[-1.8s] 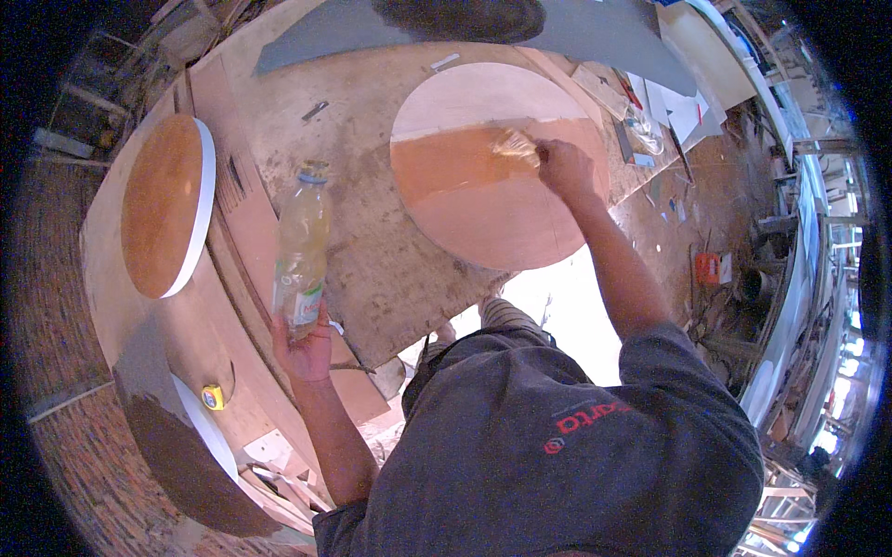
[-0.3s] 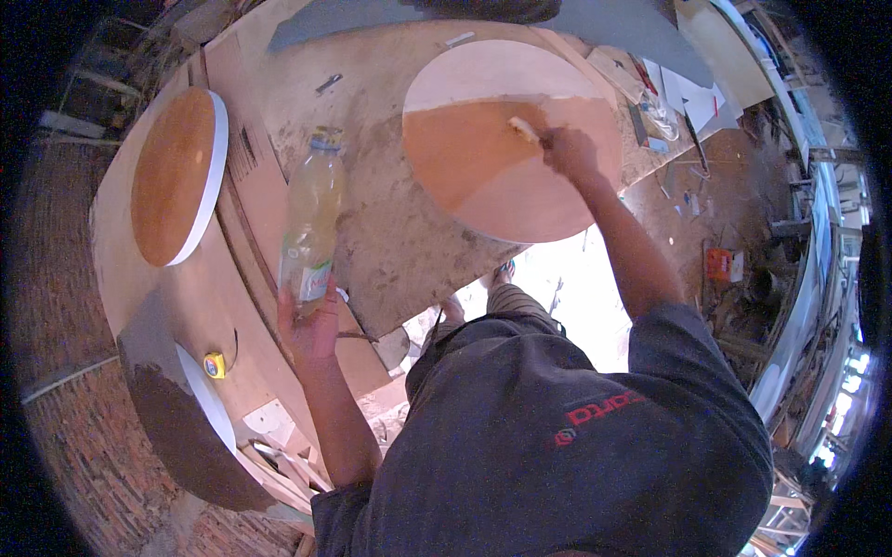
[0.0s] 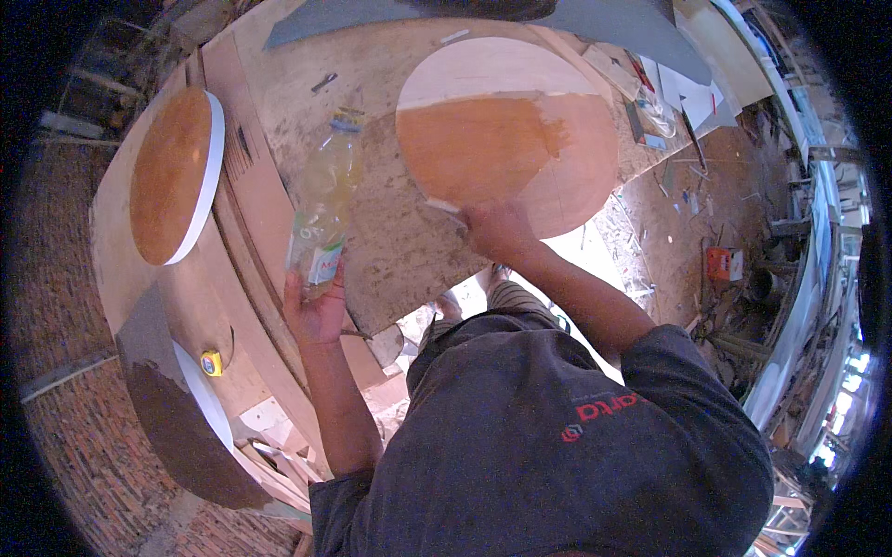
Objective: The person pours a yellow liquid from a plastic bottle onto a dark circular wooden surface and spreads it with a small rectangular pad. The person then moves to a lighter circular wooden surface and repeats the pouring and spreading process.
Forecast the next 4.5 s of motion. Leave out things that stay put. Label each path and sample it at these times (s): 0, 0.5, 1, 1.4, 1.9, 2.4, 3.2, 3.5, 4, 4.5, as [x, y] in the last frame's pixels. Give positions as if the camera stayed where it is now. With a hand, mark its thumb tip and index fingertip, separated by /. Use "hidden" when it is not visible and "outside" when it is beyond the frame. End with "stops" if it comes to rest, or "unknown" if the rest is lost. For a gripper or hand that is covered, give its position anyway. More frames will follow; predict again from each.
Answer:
clear plastic bottle of yellow liquid: [328, 202] [324, 217] [369, 242] [362, 244] [351, 241] [384, 226] [416, 220] [405, 219] [428, 231] [468, 237]
small rectangular spreader pad: [446, 209] [534, 100] [509, 84] [494, 156] [520, 217] [525, 115] [544, 228] [595, 179] [547, 113] [557, 157]
left hand: [285, 276]/[300, 245] [291, 296]/[301, 262] [358, 332]/[355, 291] [345, 336]/[347, 293] [327, 328]/[329, 289] [372, 313]/[367, 274] [382, 294]/[379, 264] [373, 298]/[370, 270] [433, 315]/[416, 282] [477, 327]/[465, 294]
right hand: [469, 218]/[469, 209] [553, 113]/[550, 99] [533, 93]/[525, 88] [517, 161]/[509, 152] [539, 218]/[533, 206] [551, 113]/[537, 107] [574, 225]/[557, 219] [598, 184]/[597, 179] [575, 109]/[558, 106] [584, 158]/[571, 153]

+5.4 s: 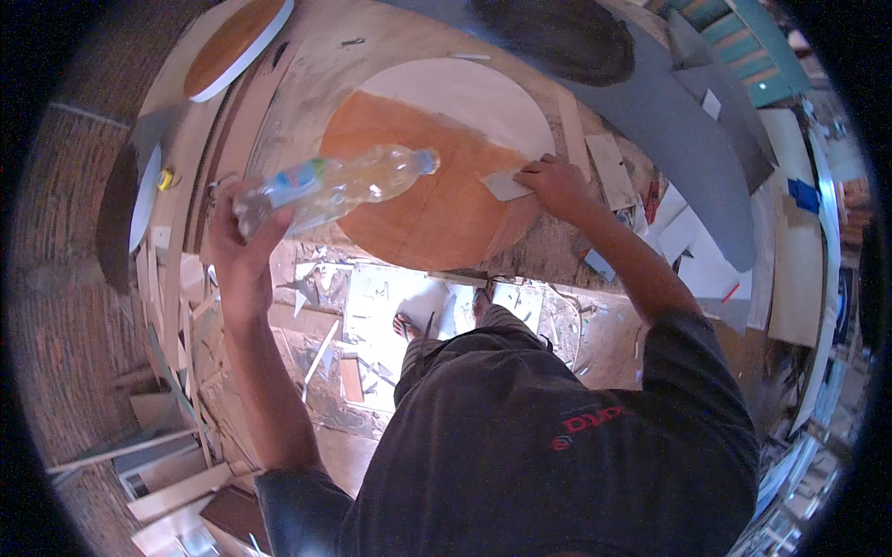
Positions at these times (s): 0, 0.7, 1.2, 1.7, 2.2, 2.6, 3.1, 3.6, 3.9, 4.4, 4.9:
clear plastic bottle of yellow liquid: [334, 185] [442, 96] [447, 98] [441, 100] [413, 120] [366, 132] [293, 129] [327, 33] [361, 13] [403, 3] [408, 9]
small rectangular spreader pad: [507, 184] [549, 212] [514, 228] [505, 231] [495, 232] [483, 256] [562, 226] [552, 160] [526, 119] [493, 103] [483, 96]
left hand: [286, 212]/[258, 180] [453, 101]/[411, 38] [464, 103]/[428, 39] [458, 103]/[425, 46] [430, 123]/[380, 57] [373, 131]/[336, 68] [291, 122]/[249, 67] [306, 7]/outside outside outside [421, 2]/outside
right hand: [540, 189]/[524, 179] [587, 204]/[569, 204] [548, 222]/[526, 213] [537, 229]/[526, 226] [527, 232]/[512, 219] [505, 245]/[498, 234] [567, 238]/[573, 223] [576, 167]/[587, 143] [566, 142]/[562, 122] [509, 94]/[515, 86] [490, 101]/[499, 72]

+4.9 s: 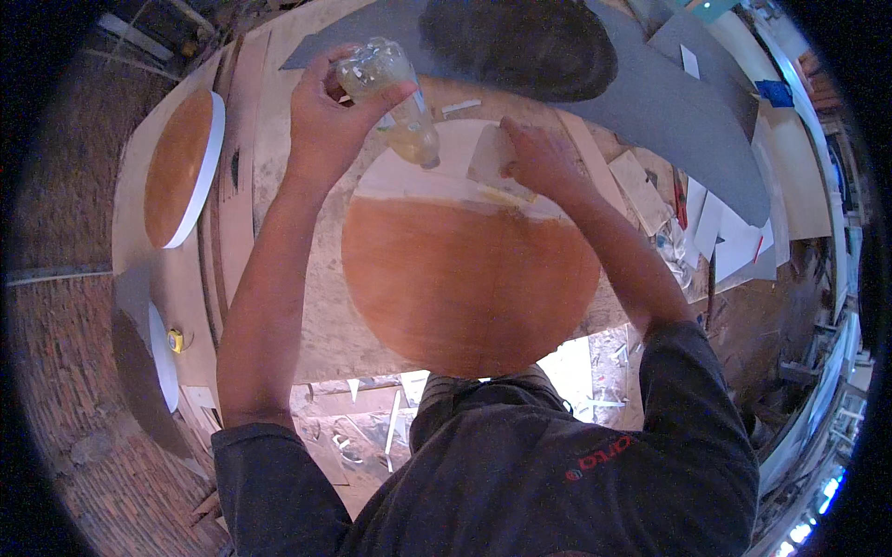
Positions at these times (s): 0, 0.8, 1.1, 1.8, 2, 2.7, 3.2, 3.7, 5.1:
clear plastic bottle of yellow liquid: [393, 102] [386, 95] [384, 105] [405, 103] [404, 99] [423, 95] [418, 93] [425, 95] [337, 124]
small rectangular spreader pad: [496, 162] [510, 113] [537, 140] [533, 162] [540, 129] [561, 190] [579, 139] [593, 190] [482, 197]
left hand: [411, 90]/[361, 53] [401, 84]/[347, 48] [397, 91]/[349, 55] [415, 86]/[364, 49] [413, 81]/[364, 43] [435, 79]/[380, 35] [426, 73]/[375, 31] [437, 81]/[377, 33] [343, 92]/[293, 59]
right hand: [505, 165]/[504, 127] [524, 115]/[522, 85] [545, 147]/[554, 105] [543, 161]/[545, 133] [550, 132]/[555, 107] [564, 202]/[578, 164] [586, 152]/[596, 122] [595, 203]/[619, 171] [493, 198]/[472, 157]

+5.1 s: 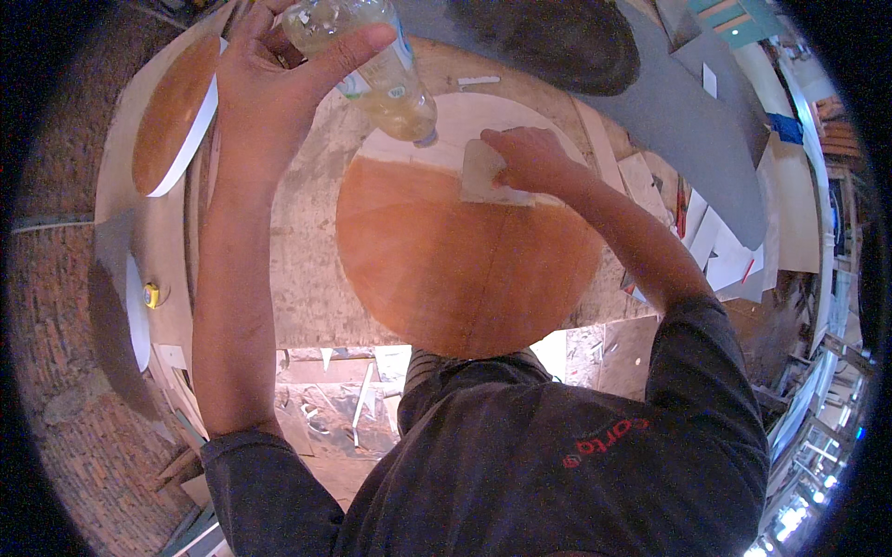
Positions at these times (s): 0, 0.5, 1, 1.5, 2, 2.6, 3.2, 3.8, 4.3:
clear plastic bottle of yellow liquid: [371, 64] [362, 60] [461, 22] [469, 15] [455, 30] [428, 29] outside hidden hidden
small rectangular spreader pad: [491, 174] [503, 68] [560, 130] [568, 168] [578, 183] [579, 193] [583, 201] [587, 206] [588, 212]
left hand: [388, 30]/outside [392, 26]/outside [499, 3]/outside outside outside outside unknown
right hand: [502, 177]/[486, 132] [515, 73]/[528, 48] [561, 141]/[586, 116] [571, 172]/[604, 154] [580, 188]/[603, 171] [582, 197]/[603, 181] [585, 207]/[607, 191] [587, 212]/[609, 194] [591, 221]/[613, 202]

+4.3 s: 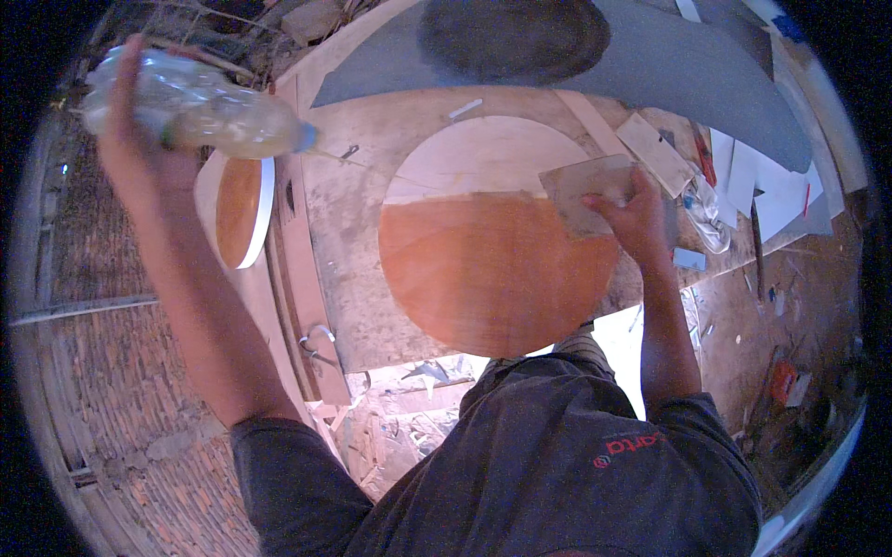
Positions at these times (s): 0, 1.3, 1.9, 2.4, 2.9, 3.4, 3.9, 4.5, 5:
clear plastic bottle of yellow liquid: [202, 109] [391, 141] [385, 136] [384, 132] [383, 131] [380, 131] [380, 128] [342, 107] [298, 99]
left hand: [146, 55]/[150, 50] [379, 101]/[351, 101] [371, 92]/[340, 95] [371, 88]/[340, 91] [371, 86]/[342, 88] [370, 83]/[339, 86] [367, 79]/[339, 83] [309, 47]/[276, 55] [256, 39]/[240, 42]
right hand: [590, 200]/[611, 174] [599, 212]/[624, 187] stops

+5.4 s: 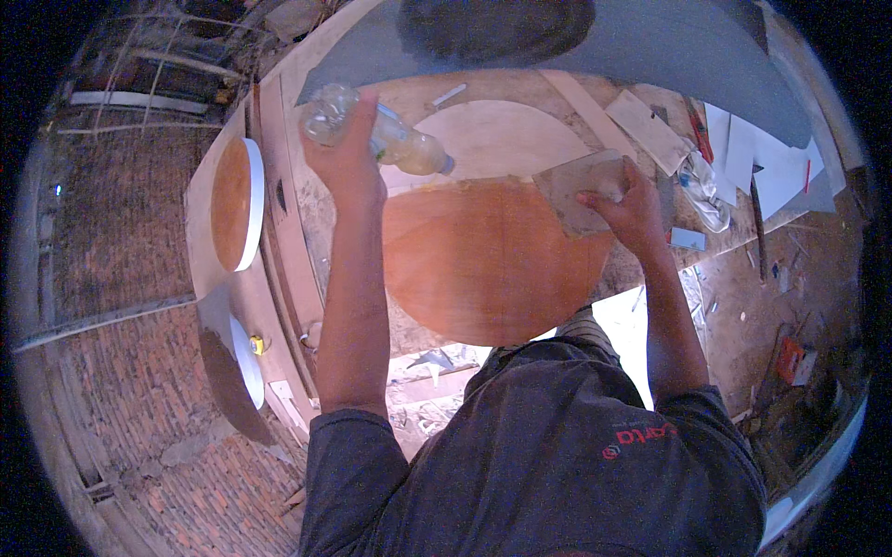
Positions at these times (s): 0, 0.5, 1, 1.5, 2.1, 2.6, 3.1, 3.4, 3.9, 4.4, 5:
clear plastic bottle of yellow liquid: [381, 134] [392, 149] [269, 155] [269, 168] [344, 167] [341, 173] [330, 176] [321, 181] [304, 176] [274, 170] [334, 142]
small rectangular spreader pad: [581, 191] [586, 192] [579, 190] [574, 195] [586, 202] [580, 199] [564, 190] [556, 191] [547, 191] [546, 192] [556, 193]
left hand: [372, 96]/[338, 93] [376, 119]/[345, 117] [221, 121]/[212, 124] [219, 141]/[216, 143] [315, 139]/[298, 143] [307, 148]/[294, 154] [293, 156]/[284, 159] [273, 164]/[268, 166] [253, 159]/[250, 159] [215, 158]/[223, 154] [299, 116]/[289, 121]
right hand: [583, 197]/[606, 167] [591, 199]/[618, 169] [586, 194]/[609, 168] [581, 199]/[601, 174] [585, 206]/[606, 177] [583, 203]/[601, 174] [567, 194]/[586, 162] [560, 194]/[582, 164] [549, 195]/[573, 166] [543, 198]/[568, 165] [558, 199]/[582, 166]

